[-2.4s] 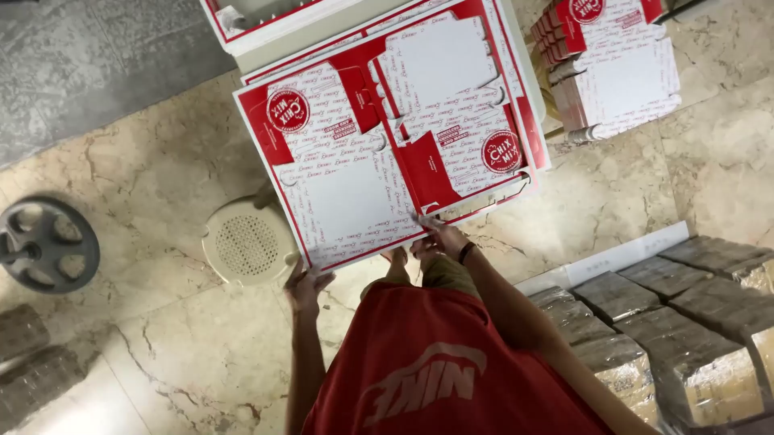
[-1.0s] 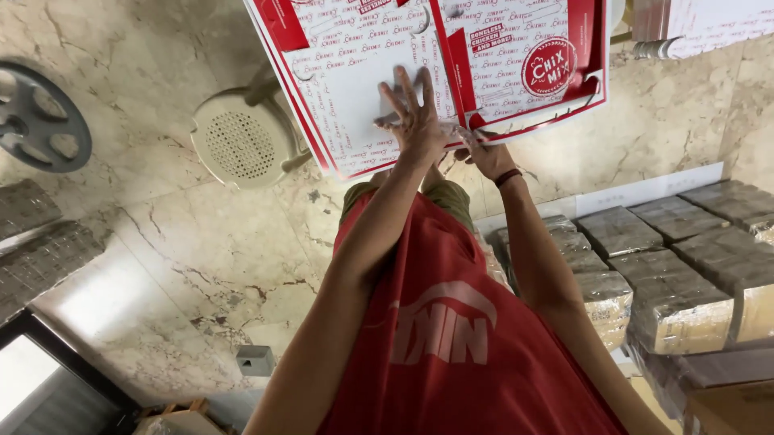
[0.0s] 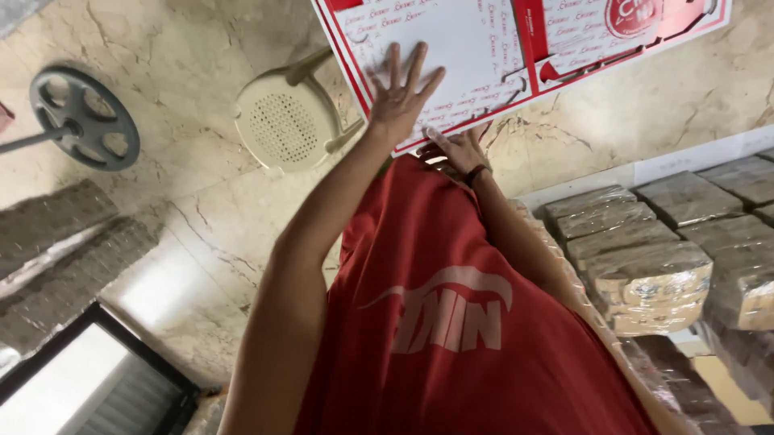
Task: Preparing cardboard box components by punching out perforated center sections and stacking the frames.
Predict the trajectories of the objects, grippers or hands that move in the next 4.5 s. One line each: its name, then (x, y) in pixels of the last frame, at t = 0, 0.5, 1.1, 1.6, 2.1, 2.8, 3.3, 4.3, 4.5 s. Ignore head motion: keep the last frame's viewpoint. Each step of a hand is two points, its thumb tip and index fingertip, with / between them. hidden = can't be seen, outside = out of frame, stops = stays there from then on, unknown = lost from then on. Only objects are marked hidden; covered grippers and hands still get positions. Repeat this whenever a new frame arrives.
red and white die-cut cardboard sheet frame: (514, 24) (495, 49) (504, 53) (499, 11) outside outside outside outside outside
left hand: (392, 105)/(445, 69) (388, 96)/(438, 65) (413, 65)/(452, 54) (397, 81)/(437, 54) (372, 43)/outside (354, 51)/outside (363, 51)/outside (330, 20)/outside (369, 35)/outside
right hand: (427, 125)/(420, 150) (402, 141)/(397, 153) (393, 137)/(381, 155) (377, 149)/(391, 173) (711, 36)/(743, 24) outside outside outside outside

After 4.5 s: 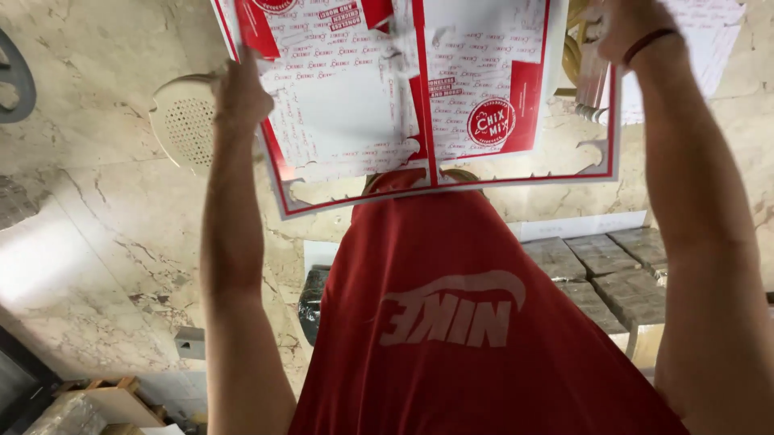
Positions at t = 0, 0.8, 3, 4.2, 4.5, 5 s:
red and white die-cut cardboard sheet frame: (421, 54) outside outside stops
bunch of printed Chix Mix box blanks: (387, 73) (387, 73) (387, 73) (539, 62) (710, 34) (699, 4)
left hand: (259, 100)/(245, 41) (223, 64)/(231, 9) outside outside outside outside
right hand: (616, 48)/(597, 5) outside outside (579, 159)/(597, 151) (673, 153)/(682, 156) (676, 96)/(659, 101)

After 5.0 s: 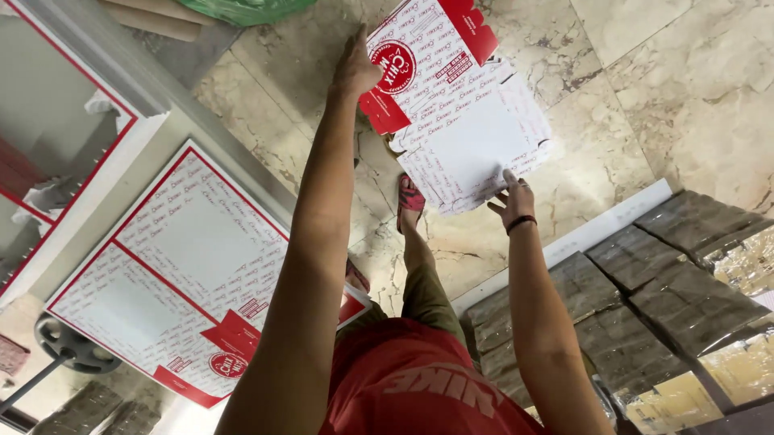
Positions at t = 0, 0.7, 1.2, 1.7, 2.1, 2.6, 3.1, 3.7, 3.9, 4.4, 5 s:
bunch of printed Chix Mix box blanks: (450, 106) (444, 108) (445, 112) (451, 114) (449, 102) (420, 119) (423, 170) stops
red and white printed perforated cardboard sheet: (187, 290) (187, 290) (187, 290) (187, 290) (187, 290) (187, 290) (221, 296) (213, 329) (206, 332) (207, 329) (198, 329)
left hand: (367, 74)/(367, 25) (383, 133)/(346, 120) (440, 181)/(404, 165) (404, 146)/(371, 144) (412, 118)/(390, 108) (375, 203)/(336, 177) (200, 374)/(186, 370) (195, 420)/(185, 403) (211, 412)/(175, 402) (348, 292)/(285, 262) (301, 264)/(261, 238)
right hand: (506, 172)/(504, 173) (541, 137)/(580, 132) (502, 138)/(526, 107) (521, 70)/(532, 79) (456, 30)/(470, 38) (466, 96)/(468, 79) (355, 266)/(373, 256) (358, 307)/(383, 284) (353, 313)/(371, 309) (350, 321)/(370, 321) (322, 287)/(338, 277)

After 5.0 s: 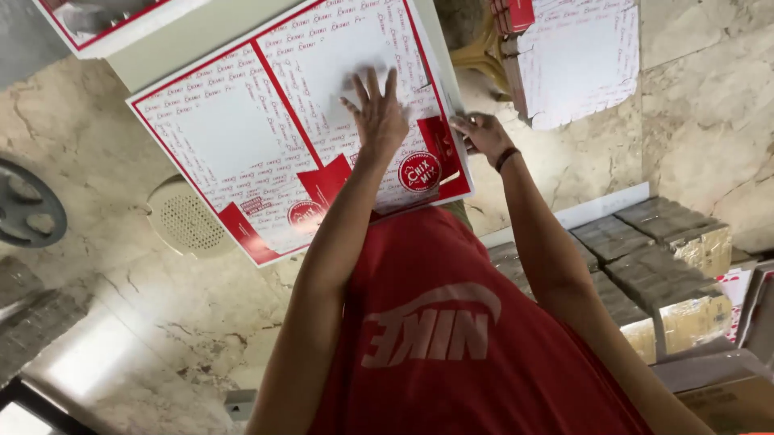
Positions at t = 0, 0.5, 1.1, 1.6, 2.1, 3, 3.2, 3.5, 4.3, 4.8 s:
red and white printed perforated cardboard sheet: (302, 135) (299, 136) (292, 131) (296, 135) (293, 145) (288, 159) (297, 160) (300, 165) (300, 177) (309, 186)
left hand: (409, 110)/(390, 66) (382, 111)/(370, 44) (393, 101)/(376, 43) (395, 108)/(381, 46) (347, 167)/(365, 118) (335, 181)/(327, 138) (314, 223)/(290, 167) (320, 225)/(291, 167) (325, 219)/(295, 165) (276, 216)/(283, 180)
right hand: (448, 120)/(451, 124) (441, 106)/(432, 123) (416, 94)/(428, 106) (435, 95)/(439, 108) (402, 205)/(394, 216) (341, 224)/(340, 222) (330, 228)/(334, 227) (329, 231)/(328, 246) (327, 240)/(328, 252) (274, 259)/(276, 270)

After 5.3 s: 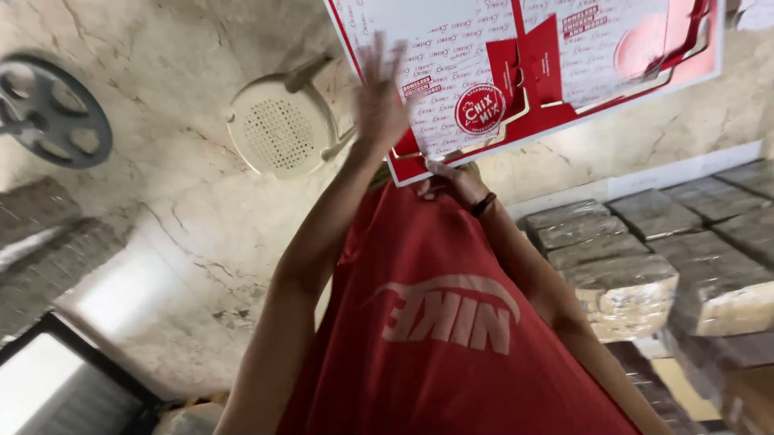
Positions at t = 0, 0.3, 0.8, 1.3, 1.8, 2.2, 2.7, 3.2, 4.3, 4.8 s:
red and white printed perforated cardboard sheet: (522, 42) (519, 16) outside outside outside outside outside (514, 2) (513, 0) outside
left hand: (422, 99)/(402, 48) (384, 143)/(384, 121) (409, 95)/(410, 112) (381, 76)/(405, 93) (387, 89)/(393, 95) (381, 60)/(400, 86) (378, 61)/(382, 79) (398, 79)/(392, 68) (408, 135)/(363, 119) (486, 36)/outside
right hand: (428, 165)/(425, 180) (438, 188)/(451, 185) (413, 103)/(422, 111) (387, 72)/(413, 90) (364, 71)/(401, 84) (357, 30)/(397, 76) (365, 68)/(395, 66) (398, 73)/(400, 51) (520, 71)/(537, 75) (541, 37)/(533, 48)

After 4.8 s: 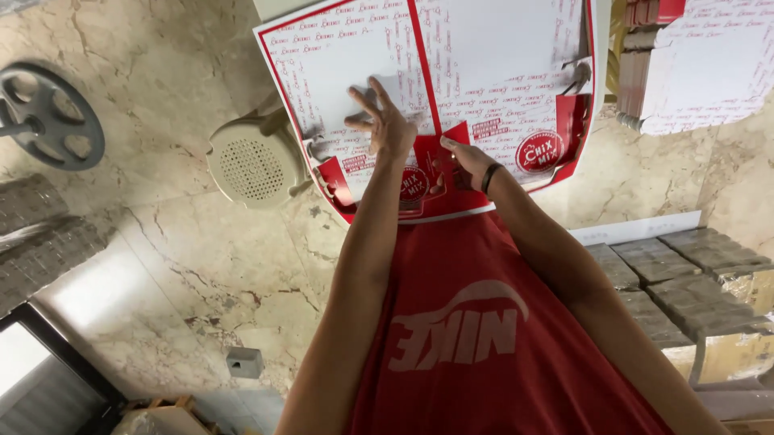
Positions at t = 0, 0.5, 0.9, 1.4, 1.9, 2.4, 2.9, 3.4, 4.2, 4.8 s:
red and white printed perforated cardboard sheet: (429, 94) (432, 83) (431, 74) (428, 83) (429, 93) (430, 90) (427, 87) (432, 96) (425, 84) (425, 81)
left hand: (409, 123)/(367, 76) (400, 127)/(369, 75) (386, 127)/(369, 70) (386, 135)/(376, 90) (456, 133)/(453, 145) (439, 123)/(456, 137) (434, 112)/(457, 134) (446, 124)/(460, 134) (445, 100)/(450, 121) (447, 106)/(441, 104)
right hand: (440, 139)/(444, 140) (447, 128)/(439, 147) (453, 119)/(448, 153) (438, 129)/(433, 158) (455, 115)/(468, 136) (452, 115)/(465, 126) (442, 107)/(463, 124) (439, 114)/(462, 121) (443, 86)/(457, 103) (433, 93)/(455, 106)

